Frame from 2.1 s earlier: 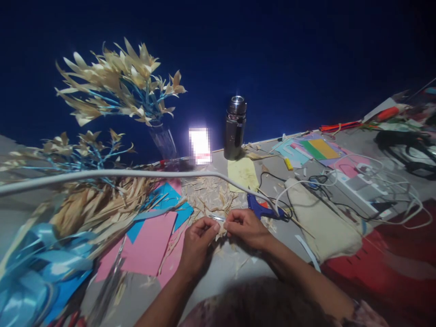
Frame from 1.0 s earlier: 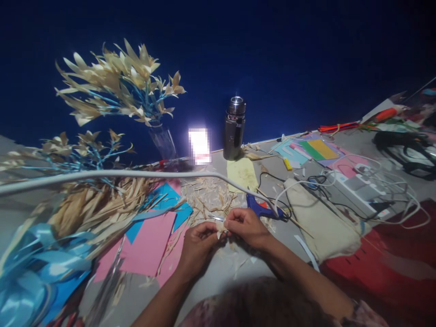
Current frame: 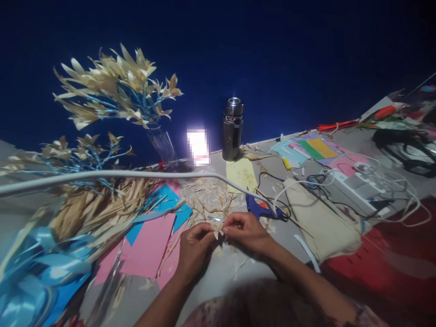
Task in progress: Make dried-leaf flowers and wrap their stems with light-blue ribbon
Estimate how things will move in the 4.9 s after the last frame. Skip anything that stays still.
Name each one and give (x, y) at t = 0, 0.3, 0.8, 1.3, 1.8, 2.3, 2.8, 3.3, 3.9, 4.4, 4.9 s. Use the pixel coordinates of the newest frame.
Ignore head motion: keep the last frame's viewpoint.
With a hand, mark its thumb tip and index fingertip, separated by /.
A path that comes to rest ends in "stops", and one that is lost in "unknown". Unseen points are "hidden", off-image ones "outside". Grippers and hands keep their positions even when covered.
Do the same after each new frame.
small dried-leaf flower piece: (218, 233) (217, 234) (219, 235) (222, 237) (221, 237) (221, 241) stops
left hand: (219, 232)/(216, 235) (219, 233)/(216, 235) (221, 237)/(220, 241) (218, 236)/(220, 238) (220, 239)/(220, 242) (225, 242)/(223, 247) (222, 241)/(222, 245) (221, 241)/(224, 246) (226, 242)/(224, 246) stops
right hand: (222, 231)/(224, 232) (219, 237)/(223, 235) (222, 236)/(225, 236) (225, 232)/(226, 236) (228, 234)/(225, 239) (226, 236)/(226, 242) (227, 233)/(228, 240) (227, 233)/(228, 238) (225, 238)/(228, 240) (226, 235)/(228, 241) (228, 237)/(225, 244)

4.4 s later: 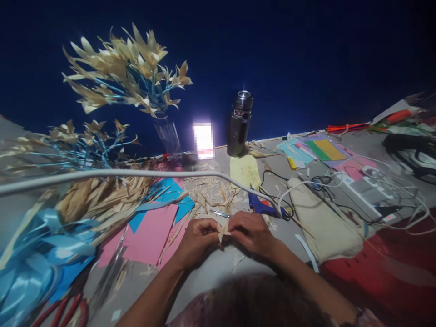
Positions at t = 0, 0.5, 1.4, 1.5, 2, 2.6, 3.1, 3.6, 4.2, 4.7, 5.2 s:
small dried-leaf flower piece: (223, 233) (223, 235) (223, 232) (220, 230) (212, 223) (206, 215) (209, 214) (213, 216) (213, 217) (214, 218) (208, 217)
blue hot glue gun: (264, 206) (264, 206) (264, 206) (264, 206) (258, 205) (266, 197) (264, 223) (251, 229) (250, 229) (249, 230) (256, 206)
left hand: (229, 237)/(223, 238) (229, 236)/(223, 241) (222, 234)/(221, 236) (221, 232)/(221, 235) (220, 225)/(217, 228) (213, 217)/(209, 223) (216, 215)/(212, 220) (215, 218)/(214, 224) (217, 221)/(216, 224) (219, 220)/(216, 224) (218, 218)/(212, 222)
right hand: (228, 229)/(230, 235) (230, 231)/(227, 238) (235, 224)/(235, 229) (241, 218)/(241, 223) (269, 214)/(263, 202) (273, 206)/(268, 199) (262, 235)/(257, 225) (246, 242)/(246, 230) (247, 242)/(249, 234) (245, 242)/(249, 235) (264, 212)/(259, 207)

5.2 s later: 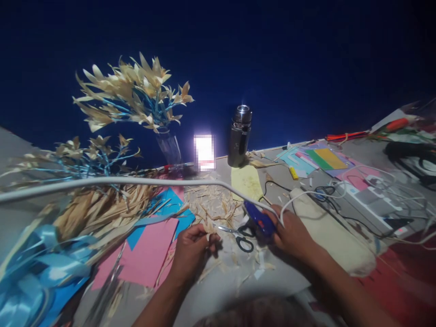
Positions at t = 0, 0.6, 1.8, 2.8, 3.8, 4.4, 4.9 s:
small dried-leaf flower piece: (209, 233) (215, 241) (219, 242) (222, 241) (229, 239) stops
blue hot glue gun: (260, 220) (268, 210) stops
left hand: (219, 234)/(214, 237) (223, 242)/(214, 246) (223, 243)/(217, 248) (216, 243)/(220, 247) (222, 243)/(225, 245) (224, 240)/(223, 237) (225, 240)/(223, 246)
right hand: (268, 226)/(263, 221) (227, 242)/(223, 248) (226, 241)/(223, 251) (229, 241)/(223, 244) (232, 234)/(234, 243) (230, 232)/(235, 241) (227, 232)/(234, 241)

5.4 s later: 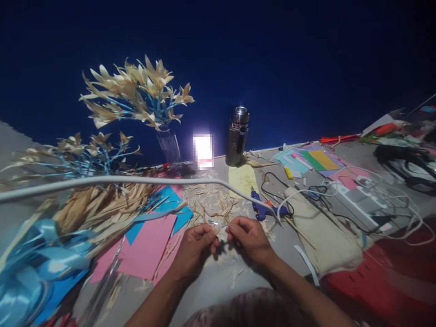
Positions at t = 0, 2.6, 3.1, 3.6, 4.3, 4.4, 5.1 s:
small dried-leaf flower piece: (223, 233) hidden hidden hidden (237, 204) (239, 208) (235, 230)
right hand: (227, 223)/(228, 235) (239, 209)/(241, 221) (238, 211)/(241, 221) (238, 211)/(240, 221) (242, 199)/(242, 212) (243, 201)/(243, 212) (237, 215)/(237, 217)

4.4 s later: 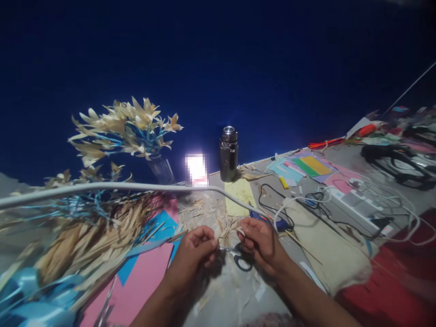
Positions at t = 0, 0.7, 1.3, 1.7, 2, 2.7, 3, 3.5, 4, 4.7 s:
small dried-leaf flower piece: (237, 231) (234, 256) (233, 250) (232, 246) (230, 243) (233, 244) (232, 247) (231, 246) (231, 255) (231, 252)
left hand: (222, 240)/(212, 243) (236, 270)/(230, 270) (234, 262)/(231, 262) (235, 257)/(229, 257) (229, 249)/(223, 254) (218, 250)/(214, 260) (221, 251)/(218, 261) (222, 253)/(217, 263) (225, 259)/(223, 253) (230, 252)/(226, 258)
right hand: (240, 224)/(242, 234) (235, 240)/(236, 241) (232, 238)/(233, 240) (230, 234)/(232, 236) (230, 233)/(233, 235) (236, 239)/(237, 242) (236, 242)/(236, 243) (235, 241)/(236, 244) (233, 244)/(235, 247) (234, 246)/(237, 248)

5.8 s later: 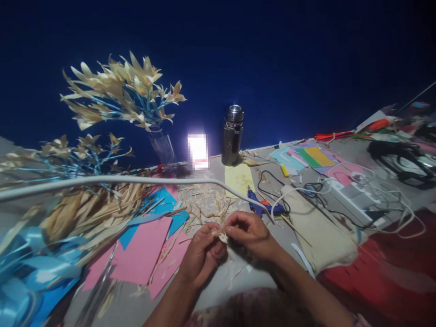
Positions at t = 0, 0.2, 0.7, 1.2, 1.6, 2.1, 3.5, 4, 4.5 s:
right hand: (223, 230)/(225, 231) (232, 220)/(232, 222) (222, 231)/(224, 233) (223, 232)/(222, 233) (225, 227)/(221, 230) (234, 226)/(235, 233) (233, 224)/(229, 232) (230, 224)/(227, 232) (234, 227)/(228, 233)

